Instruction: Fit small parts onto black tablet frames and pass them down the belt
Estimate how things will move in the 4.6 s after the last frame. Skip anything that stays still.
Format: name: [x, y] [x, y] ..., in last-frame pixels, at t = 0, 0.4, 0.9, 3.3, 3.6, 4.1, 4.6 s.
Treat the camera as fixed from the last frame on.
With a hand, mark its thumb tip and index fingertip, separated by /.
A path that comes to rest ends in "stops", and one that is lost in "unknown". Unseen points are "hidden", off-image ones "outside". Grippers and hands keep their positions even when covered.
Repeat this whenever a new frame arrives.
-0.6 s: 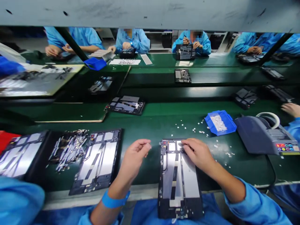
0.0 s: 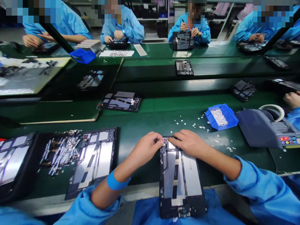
black tablet frame with silver panels: [180, 177] [180, 177] [180, 177] [89, 164] stops
black tablet frame with silver panels: [120, 101] [120, 101] [120, 101] [118, 103] [119, 105] [181, 169] [183, 177]
left hand: [162, 141]/[163, 144] [166, 139]/[167, 142] [166, 138]/[166, 142] [71, 164]/[69, 155] [101, 146]/[100, 137] [163, 177]/[165, 161] unknown
right hand: [176, 143]/[169, 140] [176, 142]/[170, 139] [176, 142]/[170, 139] [132, 94]/[135, 95] [134, 94]/[136, 96] [199, 198]/[195, 185] [199, 180]/[195, 164]

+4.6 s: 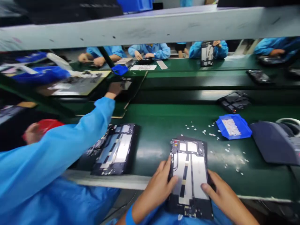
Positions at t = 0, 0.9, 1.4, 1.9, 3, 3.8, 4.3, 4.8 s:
right hand: [206, 182]/[203, 168] [187, 139]/[181, 137] [178, 143]/[176, 144] [179, 146]/[178, 147] [227, 135]/[225, 136] [182, 148]/[180, 150] [236, 133]/[234, 136] [180, 139]/[182, 144]

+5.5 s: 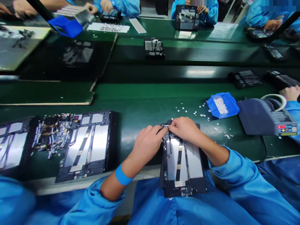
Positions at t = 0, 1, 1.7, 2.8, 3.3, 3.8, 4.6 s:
small piece of tape: hidden hidden hidden [268, 138] [181, 137] [165, 131] hidden
left hand: [161, 135]/[166, 129] [158, 135]/[167, 128] [170, 128]/[166, 128] [165, 124]/[162, 122] [180, 132]/[177, 133] [166, 131]/[164, 131] [169, 126]/[169, 129]
right hand: [172, 127]/[173, 131] [174, 134]/[168, 132] [178, 135]/[170, 130] [268, 134]/[265, 139] [187, 138]/[182, 137] [177, 130]/[171, 127] [179, 130]/[173, 127]

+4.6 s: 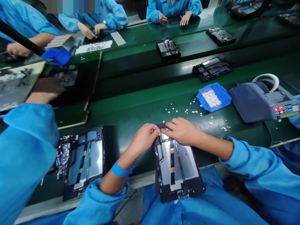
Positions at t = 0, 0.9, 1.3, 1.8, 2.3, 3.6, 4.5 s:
black tablet frame with silver panels: [177, 164] [177, 164] [177, 164] [171, 160] [80, 174] [81, 169] [81, 169]
black tablet frame with silver panels: hidden hidden hidden [179, 163] [174, 160] stops
left hand: [158, 130]/[159, 134] [158, 132]/[154, 126] [159, 133]/[155, 125] [161, 166]/[150, 147] [68, 166]/[64, 156] [155, 139]/[156, 138] [153, 140]/[153, 140]
right hand: [169, 133]/[163, 131] [169, 132]/[162, 129] [168, 132]/[160, 130] [188, 164]/[185, 140] [179, 136]/[174, 130] [159, 135]/[157, 137] [184, 118]/[182, 122]

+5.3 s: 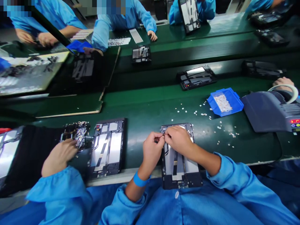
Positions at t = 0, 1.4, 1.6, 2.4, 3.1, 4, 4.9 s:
small piece of tape: hidden hidden hidden hidden [287, 128] [160, 132] [167, 129]
left hand: [162, 137]/[162, 137] [160, 135]/[164, 130] [160, 134]/[164, 129] [157, 133]/[164, 128] unknown
right hand: [168, 134]/[167, 137] [169, 127]/[170, 131] [169, 127]/[170, 131] [170, 135]/[165, 133] outside/[295, 133] [178, 130]/[172, 129] [174, 130]/[170, 128]

